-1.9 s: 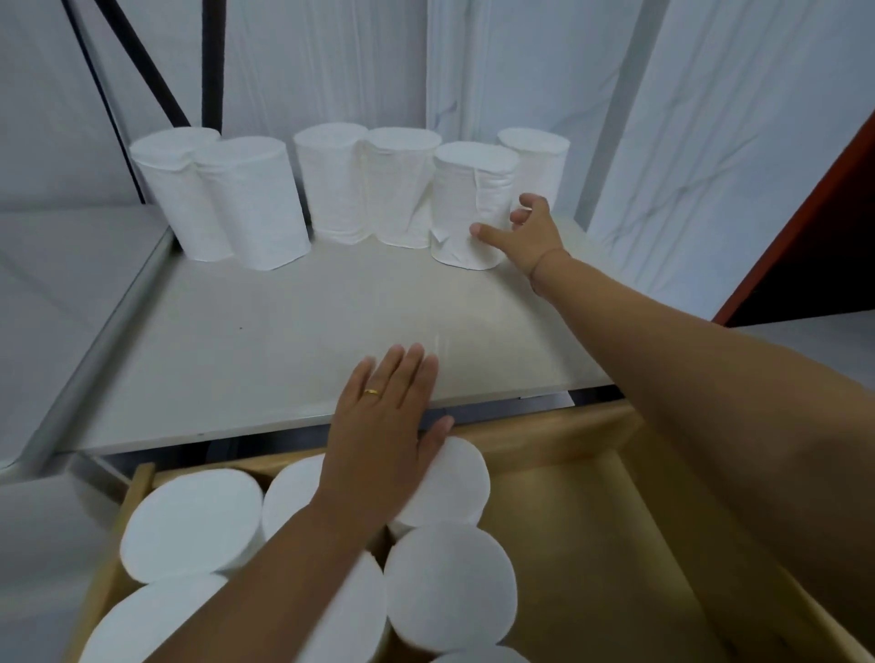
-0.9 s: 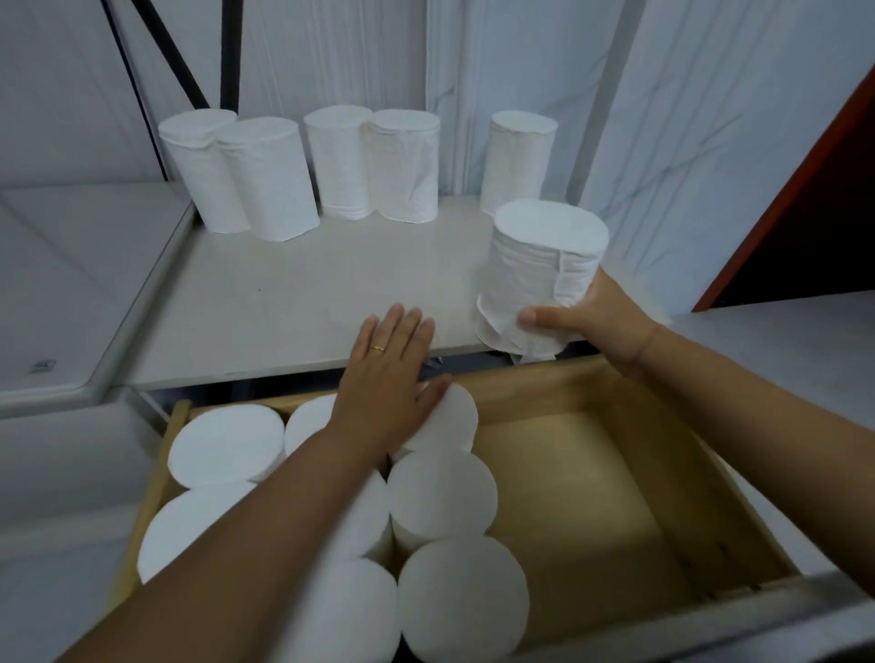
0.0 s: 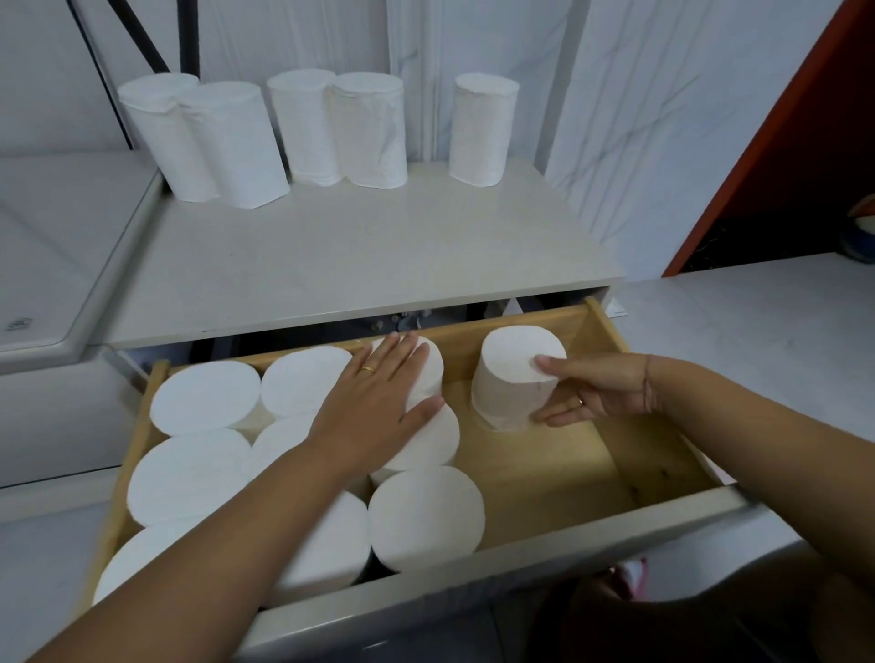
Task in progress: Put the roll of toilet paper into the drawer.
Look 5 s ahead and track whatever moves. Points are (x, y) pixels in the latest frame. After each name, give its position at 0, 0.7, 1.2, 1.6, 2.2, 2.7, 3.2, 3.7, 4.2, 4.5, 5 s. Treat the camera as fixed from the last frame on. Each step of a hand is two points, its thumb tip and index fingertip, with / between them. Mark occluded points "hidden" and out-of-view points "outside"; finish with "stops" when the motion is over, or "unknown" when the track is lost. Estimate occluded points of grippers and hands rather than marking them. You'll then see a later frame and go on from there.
white toilet paper roll: (517, 376) (475, 369) (484, 358) stops
white toilet paper roll: (369, 130) (369, 130) (369, 130) (369, 129) (377, 152) (546, 229) (568, 391) (524, 428) (505, 433) (501, 427) (514, 411)
left hand: (437, 391)/(424, 334) (435, 391)/(423, 333) (384, 282)/(360, 239) (383, 279)/(364, 243) (387, 281)/(367, 246) (409, 327)/(384, 274) (472, 400)/(463, 342) (475, 400)/(463, 343) (474, 400)/(464, 342) (476, 398)/(465, 338) (494, 365)/(481, 331)
right hand: (530, 371)/(524, 371) (472, 348)/(496, 363) (414, 168)/(454, 151) (362, 147)/(408, 123) (365, 180)/(395, 147) (535, 274)/(539, 217) (584, 435)/(541, 375) (545, 463)/(508, 400) (514, 417)/(501, 422) (496, 393)/(511, 407) (481, 115)/(517, 61)

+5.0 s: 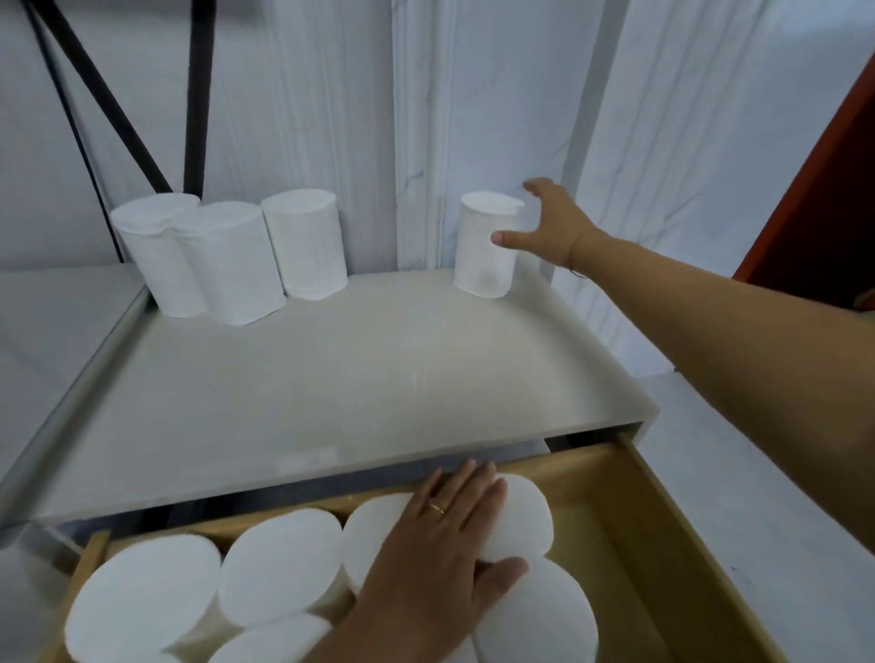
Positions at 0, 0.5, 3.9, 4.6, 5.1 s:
white toilet paper roll: (487, 245) (485, 251) outside outside hidden
left hand: (519, 545)/(498, 482) (520, 570)/(498, 506) (566, 659)/(530, 514) (527, 609)/(500, 500) (304, 433)/(287, 370)
right hand: (491, 238)/(526, 186) (471, 227)/(501, 196) outside outside (337, 297)/(339, 217)

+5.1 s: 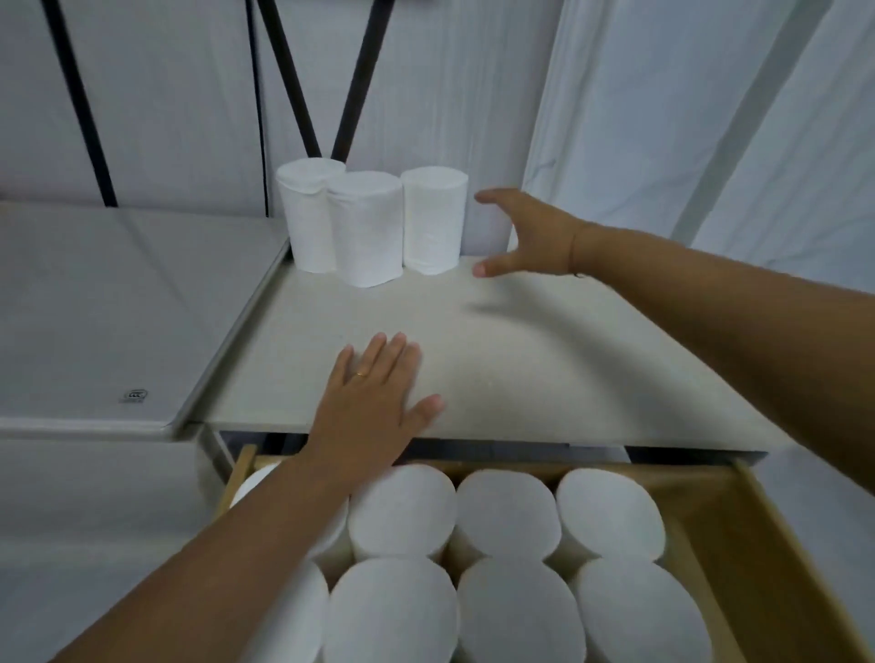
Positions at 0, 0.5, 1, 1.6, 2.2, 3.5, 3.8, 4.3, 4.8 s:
white toilet paper roll: (433, 219) (434, 224) (499, 281) (772, 447) (706, 528) (699, 521) stops
white toilet paper roll: (366, 228) (366, 228) (366, 228) (366, 228) (366, 228) (366, 228) (366, 230) (432, 266) (752, 458)
left hand: (436, 394)/(416, 334) (440, 388)/(418, 334) (441, 391)/(424, 341) (656, 599)/(636, 502) (656, 604)/(630, 502) (403, 396)/(390, 339) (402, 394)/(391, 342) (409, 399)/(395, 351) (641, 580)/(620, 487)
right hand: (473, 273)/(482, 196) (419, 226)/(417, 174) (482, 289)/(485, 225) (788, 480)/(752, 365) (710, 557)/(687, 451) (359, 234)/(399, 164) (335, 215)/(357, 157) (448, 297)/(446, 218) (841, 511)/(759, 372)

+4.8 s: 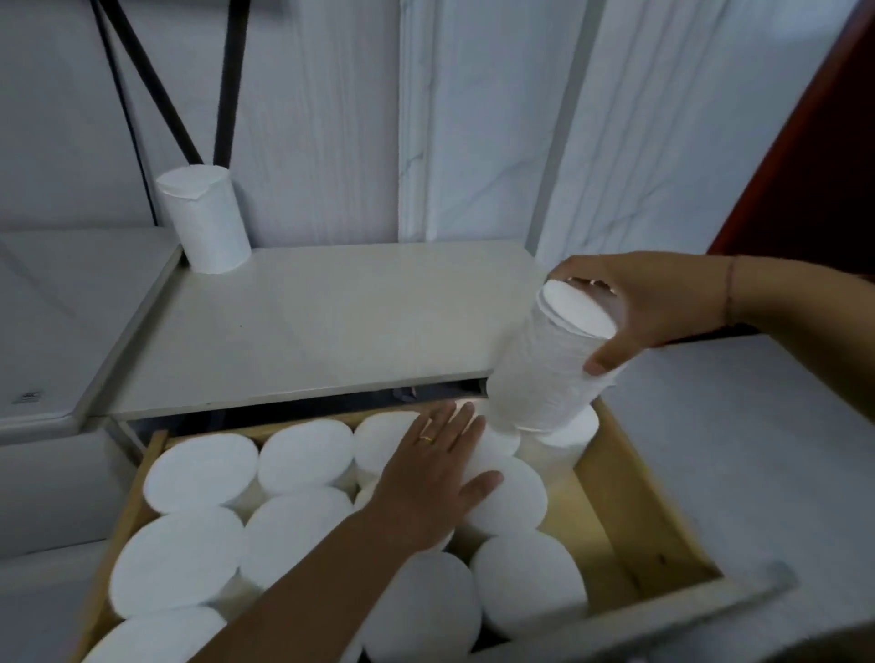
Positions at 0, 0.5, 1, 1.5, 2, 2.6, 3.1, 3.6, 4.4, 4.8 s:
white toilet paper roll: (552, 358) (582, 481) (569, 491) (574, 473) stops
white toilet paper roll: (205, 219) (205, 219) (205, 219) (205, 219) (205, 219) (198, 218) (232, 233) (459, 333) (649, 540) (626, 558)
left hand: (494, 465)/(480, 405) (509, 486)/(493, 417) (506, 482)/(490, 416) (446, 467)/(437, 400) (281, 372)/(259, 343) (281, 369)/(261, 351) (281, 369)/(262, 347) (436, 434)/(411, 386) (570, 543)/(547, 460) (571, 540)/(544, 459)
right hand: (581, 373)/(541, 294) (603, 501)/(555, 415) (564, 520)/(538, 407) (546, 467)/(520, 387) (250, 266)/(284, 220) (176, 206)/(200, 174) (218, 228)/(236, 178) (464, 318)/(476, 270) (610, 519)/(618, 445) (620, 542)/(626, 524)

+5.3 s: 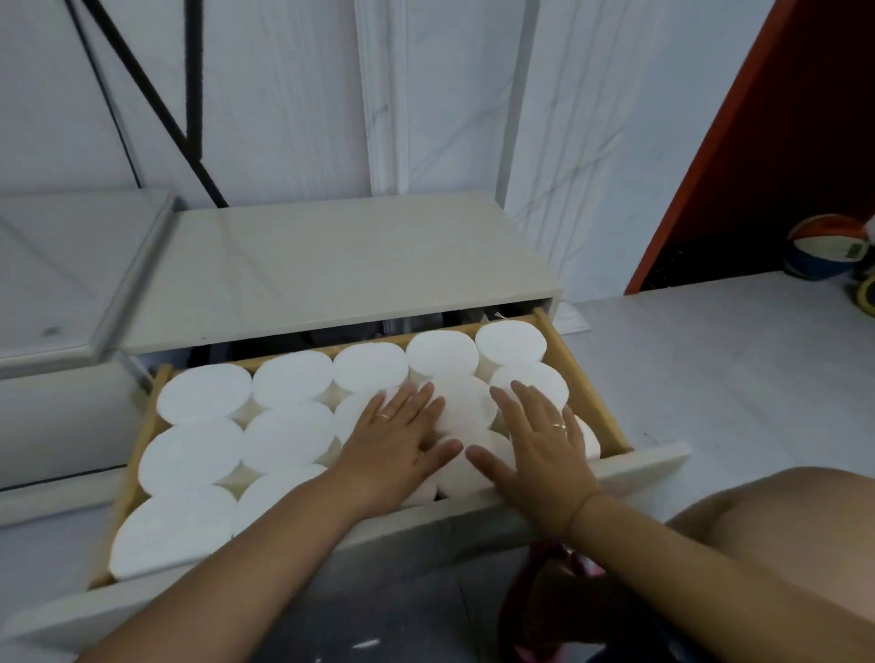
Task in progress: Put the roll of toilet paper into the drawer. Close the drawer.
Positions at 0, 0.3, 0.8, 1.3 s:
wooden drawer with glossy grey front: (372, 444) (387, 445) (384, 407) (374, 354)
left hand: (455, 440)/(444, 385) (358, 501)/(345, 421) (351, 434)/(329, 370) (346, 349)/(321, 296)
right hand: (466, 444)/(487, 384) (422, 458)/(451, 388) (417, 386)/(435, 342) (380, 340)/(397, 293)

